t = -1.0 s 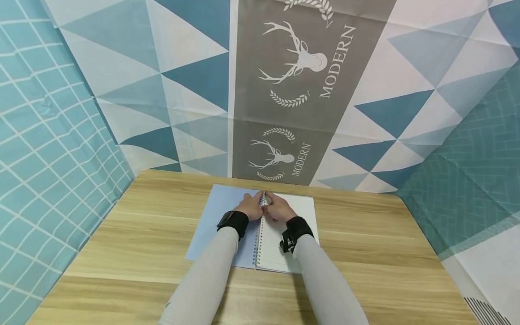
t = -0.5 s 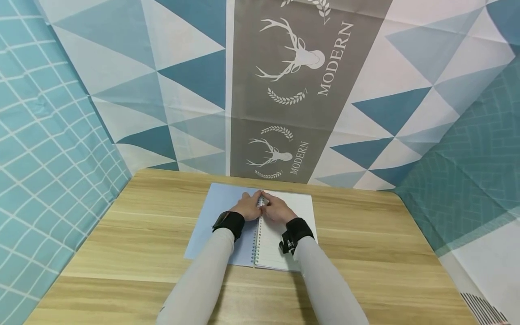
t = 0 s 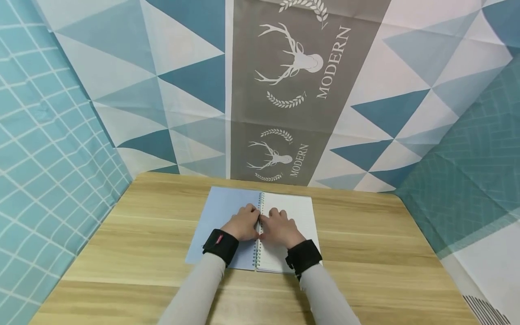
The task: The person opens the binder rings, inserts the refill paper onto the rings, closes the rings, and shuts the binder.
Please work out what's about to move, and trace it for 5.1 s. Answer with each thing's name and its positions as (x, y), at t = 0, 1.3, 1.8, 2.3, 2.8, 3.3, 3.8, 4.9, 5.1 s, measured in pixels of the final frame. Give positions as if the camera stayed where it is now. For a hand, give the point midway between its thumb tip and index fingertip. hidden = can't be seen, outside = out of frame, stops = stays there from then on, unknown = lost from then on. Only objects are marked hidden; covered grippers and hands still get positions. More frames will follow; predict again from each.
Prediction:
left hand: (256, 226) (250, 231) (209, 215) (199, 206) (197, 206) (229, 226) (252, 259) (208, 242) (198, 230)
right hand: (254, 227) (257, 243) (256, 246) unknown

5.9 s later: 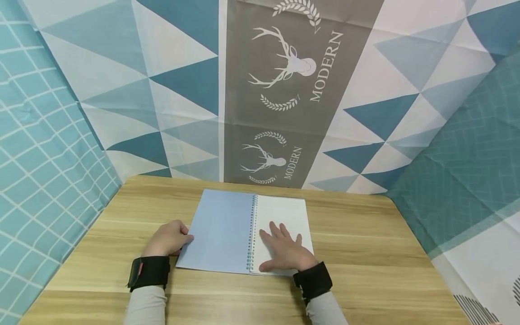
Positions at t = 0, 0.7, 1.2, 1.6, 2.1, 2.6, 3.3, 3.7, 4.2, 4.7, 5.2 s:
light blue ring binder notebook: (251, 232) (251, 232) (251, 232) (251, 231) (252, 229) (255, 229) (266, 230) (268, 230) (272, 229) (276, 228) (277, 229)
left hand: (182, 239) (183, 238) (180, 237) (183, 226) (191, 215) (206, 207) (243, 210) (251, 219) (254, 227) (249, 225) (245, 223)
right hand: (256, 251) (278, 241) stops

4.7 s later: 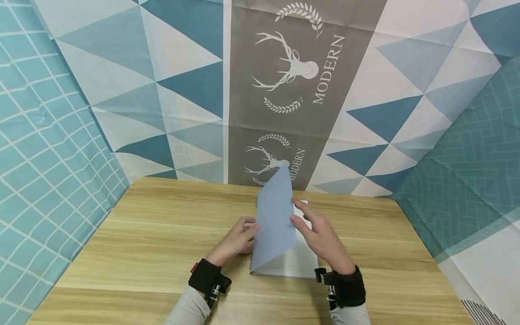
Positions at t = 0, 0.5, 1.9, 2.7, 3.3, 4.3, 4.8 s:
light blue ring binder notebook: (279, 229) (280, 230) (262, 228) stops
left hand: (252, 226) (248, 224) (234, 224) (237, 225) (240, 228) (239, 227) (240, 235)
right hand: (288, 209) (294, 212) (284, 227) (284, 230) (283, 236) (280, 246) (278, 251)

